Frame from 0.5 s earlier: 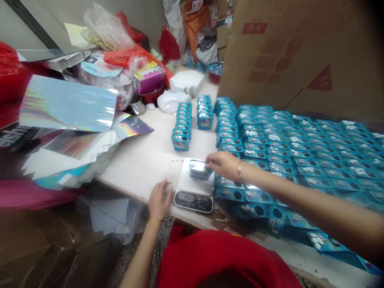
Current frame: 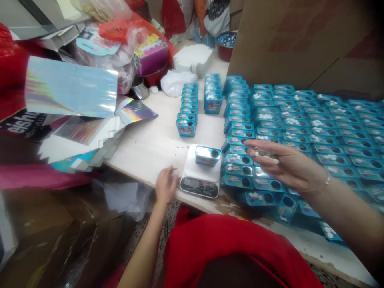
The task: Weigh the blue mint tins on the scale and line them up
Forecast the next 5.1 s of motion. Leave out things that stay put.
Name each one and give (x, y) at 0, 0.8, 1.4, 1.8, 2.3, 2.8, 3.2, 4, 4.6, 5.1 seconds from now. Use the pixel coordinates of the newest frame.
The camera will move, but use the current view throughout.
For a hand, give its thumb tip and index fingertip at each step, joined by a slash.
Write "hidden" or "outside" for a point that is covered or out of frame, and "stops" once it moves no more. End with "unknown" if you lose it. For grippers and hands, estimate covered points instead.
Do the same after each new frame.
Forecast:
blue mint tin: (207, 156) (207, 156) (207, 156) (207, 155) (222, 163) (219, 162) (206, 154) (207, 156) (207, 156) (185, 130)
handful of white mints: (265, 156) (275, 202) (248, 215) (246, 206) (239, 187) (237, 185) (247, 188) (264, 198) (255, 194) (259, 195)
left hand: (176, 175)/(174, 167) (218, 175)/(221, 171) (242, 201)/(239, 189) (211, 162)/(205, 144) (219, 172)/(229, 168) (215, 173)/(227, 171) (209, 163)/(203, 148) (176, 147)/(174, 140) (188, 155)/(185, 142) (186, 137)/(188, 127)
right hand: (254, 147)/(246, 145) (266, 186)/(259, 180) (239, 189)/(233, 202) (239, 184)/(230, 192) (236, 167)/(232, 174) (233, 171)/(232, 176) (242, 172)/(234, 173) (254, 180)/(246, 180) (243, 176)/(239, 178) (249, 175)/(240, 175)

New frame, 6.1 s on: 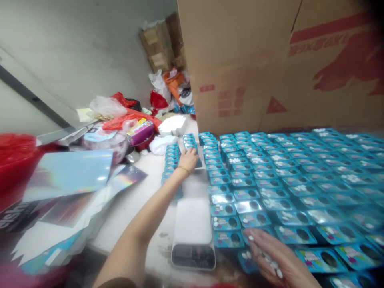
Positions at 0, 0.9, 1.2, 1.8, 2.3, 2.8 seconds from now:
blue mint tin: (194, 158) (193, 217) stops
handful of white mints: hidden (260, 282) (227, 242) hidden hidden hidden
left hand: (196, 159)/(196, 161) (166, 224)/(165, 222) (162, 240)/(161, 237) (162, 239)/(164, 235) (162, 236)/(164, 232) (164, 235)/(166, 230)

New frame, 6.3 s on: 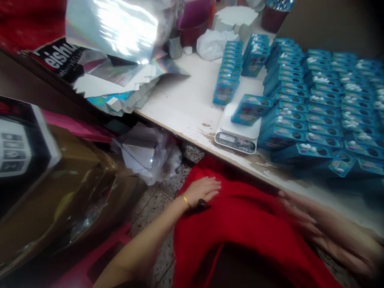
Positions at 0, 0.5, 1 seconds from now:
left hand: (217, 193)/(222, 189) (229, 200)/(234, 192) (224, 183)/(225, 177)

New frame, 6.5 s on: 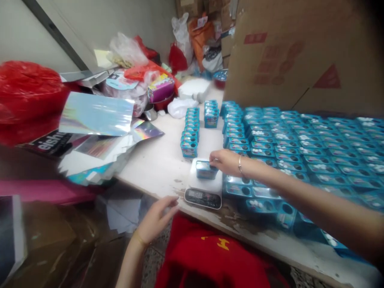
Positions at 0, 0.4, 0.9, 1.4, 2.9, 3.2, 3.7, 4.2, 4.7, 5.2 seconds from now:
blue mint tin: (206, 170) (206, 170) (206, 170) (206, 170) (210, 164) (191, 155) (185, 152) (184, 153) (196, 158) (207, 162)
handful of white mints: hidden hidden hidden hidden (223, 173) (226, 180) (229, 195) hidden hidden hidden
left hand: (176, 208)/(178, 199) (182, 201)/(186, 193) (178, 189)/(178, 186) (180, 179)/(179, 174) (205, 170)/(209, 162) (192, 162)/(189, 153) (185, 158)/(182, 146) (183, 160)/(176, 148) (192, 166)/(190, 157) (181, 169)/(182, 166)
right hand: (212, 163)/(211, 167) (211, 166)/(209, 165) (211, 155)/(214, 159) (217, 155)/(219, 159) (223, 164)/(221, 165) (224, 169)/(219, 172) (221, 178)/(218, 185) (221, 167)/(219, 175) (232, 161)/(231, 169) (231, 162)/(236, 174)

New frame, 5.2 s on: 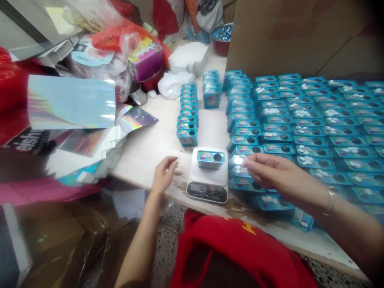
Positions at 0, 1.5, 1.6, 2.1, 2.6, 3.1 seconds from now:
blue mint tin: (211, 159) (186, 149) (177, 148) (185, 142) stops
blue mint tin: (212, 100) (212, 100) (212, 100) (212, 100) (211, 99) (212, 161)
left hand: (179, 164)/(180, 160) (189, 156)/(189, 145) (179, 153)/(179, 144) (200, 123)/(199, 110) (217, 93)/(216, 96) (217, 164)/(213, 163)

